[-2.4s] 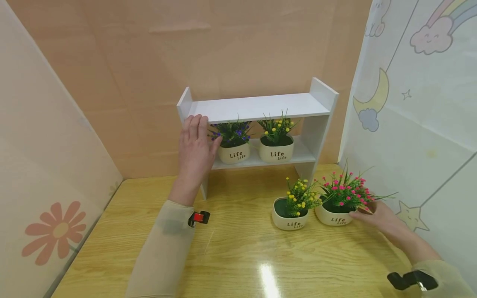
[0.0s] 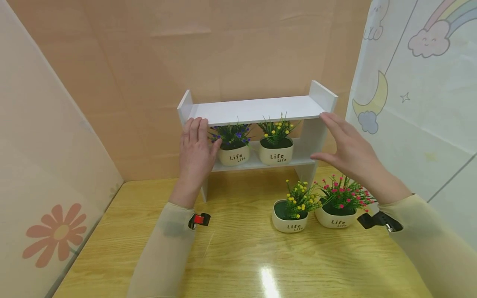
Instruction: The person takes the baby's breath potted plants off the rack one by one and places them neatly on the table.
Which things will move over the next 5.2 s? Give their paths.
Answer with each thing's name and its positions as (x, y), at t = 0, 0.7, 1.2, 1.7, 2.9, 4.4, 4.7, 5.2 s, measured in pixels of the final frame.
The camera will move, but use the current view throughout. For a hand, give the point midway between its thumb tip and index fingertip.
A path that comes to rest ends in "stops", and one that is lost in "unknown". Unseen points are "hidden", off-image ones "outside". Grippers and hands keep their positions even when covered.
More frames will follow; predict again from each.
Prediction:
left hand: (215, 130) (215, 130) (215, 130) (216, 130) (220, 146) (246, 177) (237, 169) (230, 154)
right hand: (323, 137) (311, 128) (309, 127) stops

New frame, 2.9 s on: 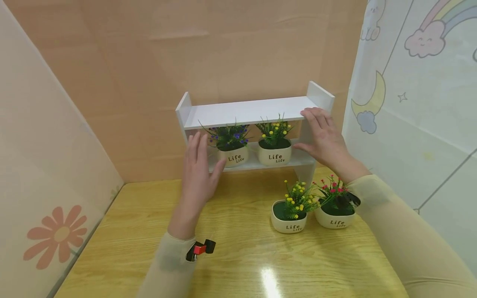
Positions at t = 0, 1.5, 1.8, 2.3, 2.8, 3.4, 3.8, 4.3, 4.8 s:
left hand: (218, 147) (244, 177) (236, 169) (229, 155) (227, 146) (229, 145) stops

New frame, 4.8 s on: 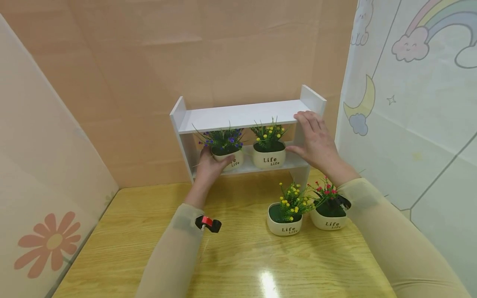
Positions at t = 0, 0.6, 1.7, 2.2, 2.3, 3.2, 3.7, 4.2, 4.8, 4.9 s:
purple baby's breath in cream pot: (226, 150) (224, 154) (219, 167) (222, 176) (223, 179) (237, 199) (243, 208) (244, 211) stops
left hand: (226, 149) (226, 154) (222, 167) (226, 177) (228, 181) (242, 201) (250, 210) (251, 213) stops

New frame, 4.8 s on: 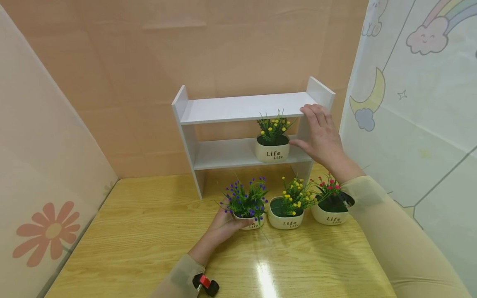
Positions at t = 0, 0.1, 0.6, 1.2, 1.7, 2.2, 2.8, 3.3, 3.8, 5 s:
left hand: (253, 209) (254, 209) (254, 209) (247, 206) (237, 197) (233, 177) (245, 155) (254, 143) unknown

